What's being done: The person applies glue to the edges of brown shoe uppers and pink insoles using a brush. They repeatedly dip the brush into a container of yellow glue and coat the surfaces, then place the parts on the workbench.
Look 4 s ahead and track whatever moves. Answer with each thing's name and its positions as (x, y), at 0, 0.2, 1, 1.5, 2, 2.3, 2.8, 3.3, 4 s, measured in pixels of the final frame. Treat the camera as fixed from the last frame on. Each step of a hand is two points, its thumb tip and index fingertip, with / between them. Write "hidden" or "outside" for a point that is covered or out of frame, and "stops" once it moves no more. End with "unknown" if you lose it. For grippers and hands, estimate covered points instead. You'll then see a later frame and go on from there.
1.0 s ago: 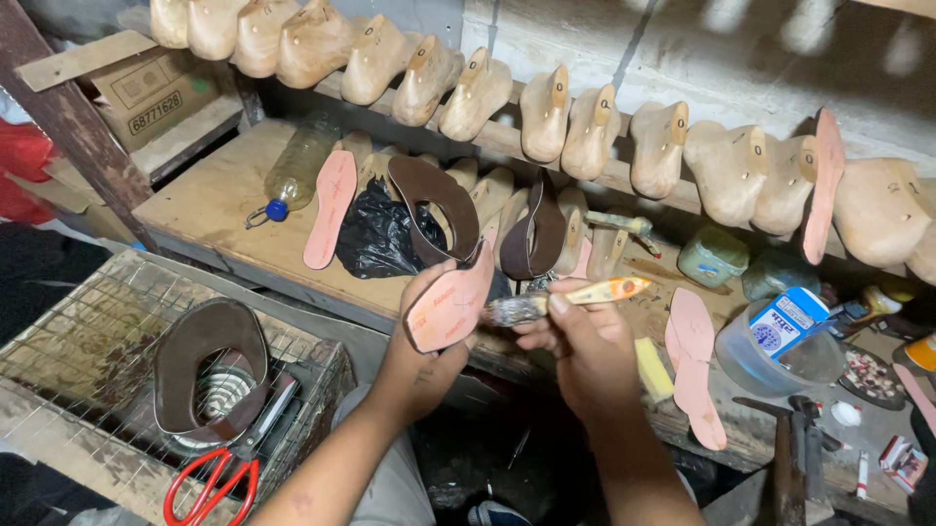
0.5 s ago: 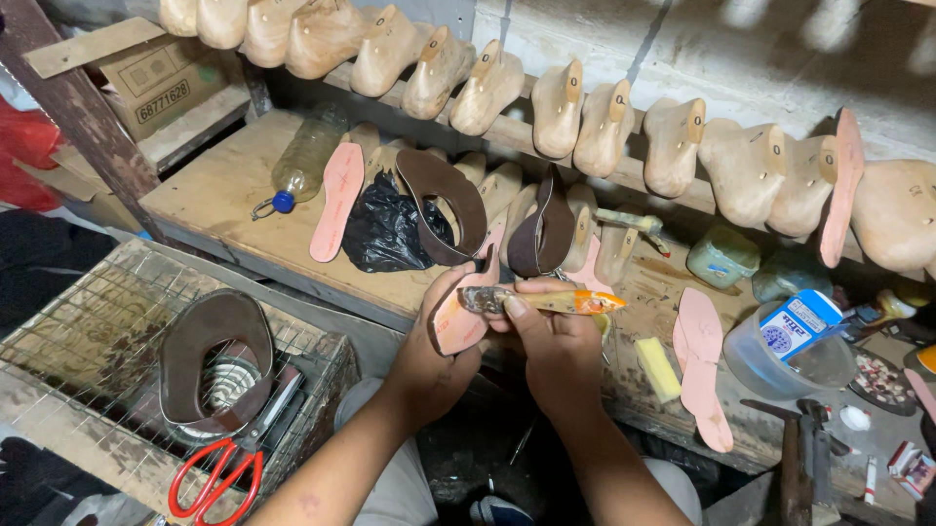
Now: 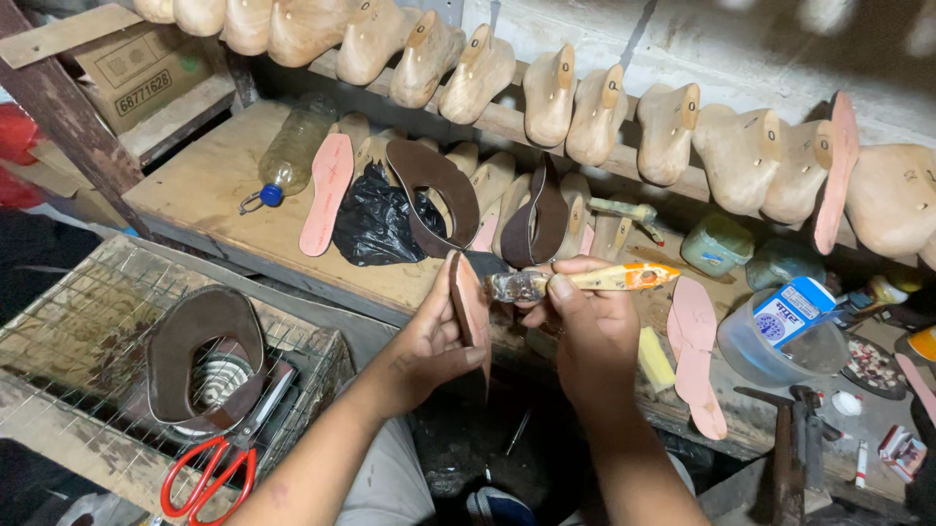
pink insole: (472, 319) (484, 338) (455, 350) (437, 301) (427, 294) (426, 315) (445, 332) (453, 343) (468, 350)
glue brush with orange-tipped handle: (582, 281) (587, 272) (545, 320) (506, 380) (534, 386) (592, 306) (577, 312) (636, 326) (556, 347)
left hand: (479, 358)/(459, 261) (476, 361)/(477, 266) (437, 292)/(497, 318) (407, 236)/(452, 260) (388, 229)/(446, 247) (388, 254)/(448, 252) (421, 271)/(470, 263) (433, 283)/(488, 271) (454, 298)/(503, 289)
right hand: (558, 285)/(558, 265) (564, 276)/(566, 257) (522, 330)/(513, 314) (481, 393)/(480, 374) (508, 390)/(509, 375) (582, 312)/(589, 306) (567, 322)/(574, 310) (615, 329)/(615, 322) (537, 352)/(538, 343)

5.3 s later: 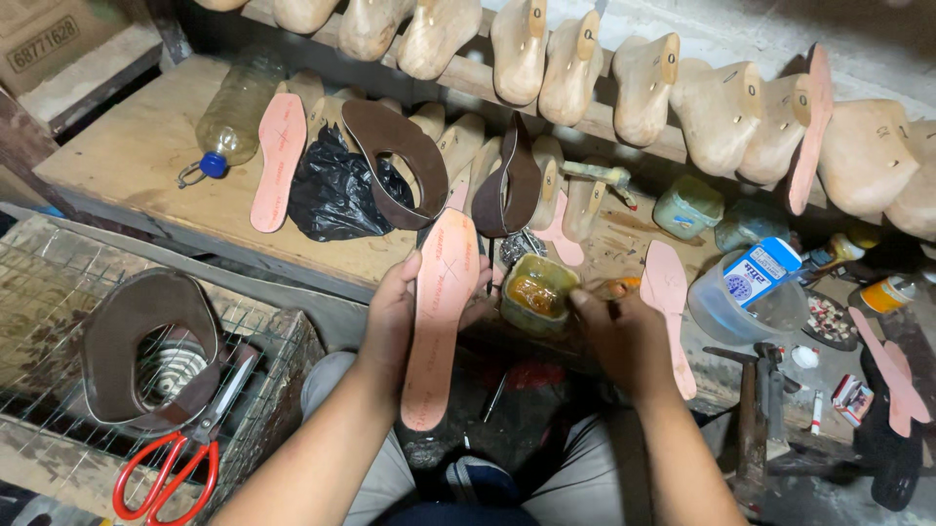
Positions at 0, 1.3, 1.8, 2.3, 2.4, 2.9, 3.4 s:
pink insole: (439, 319) (422, 267) (461, 340) (437, 322) (411, 294) (199, 206) (171, 189)
glue brush with orange-tipped handle: (600, 292) (515, 374) (534, 316) (498, 390) (518, 382) (606, 342) (685, 307)
left hand: (415, 256)/(471, 250) (381, 208)/(422, 192) (442, 273)/(494, 270) (414, 262)/(460, 253) (370, 243)/(412, 227) (115, 148)/(168, 144) (106, 144)/(114, 143)
right hand: (582, 295)/(581, 293) (485, 381)/(485, 366) (503, 327)/(498, 313) (474, 377)/(478, 372) (484, 390)/(489, 383) (571, 308)/(559, 303) (677, 304)/(648, 295)

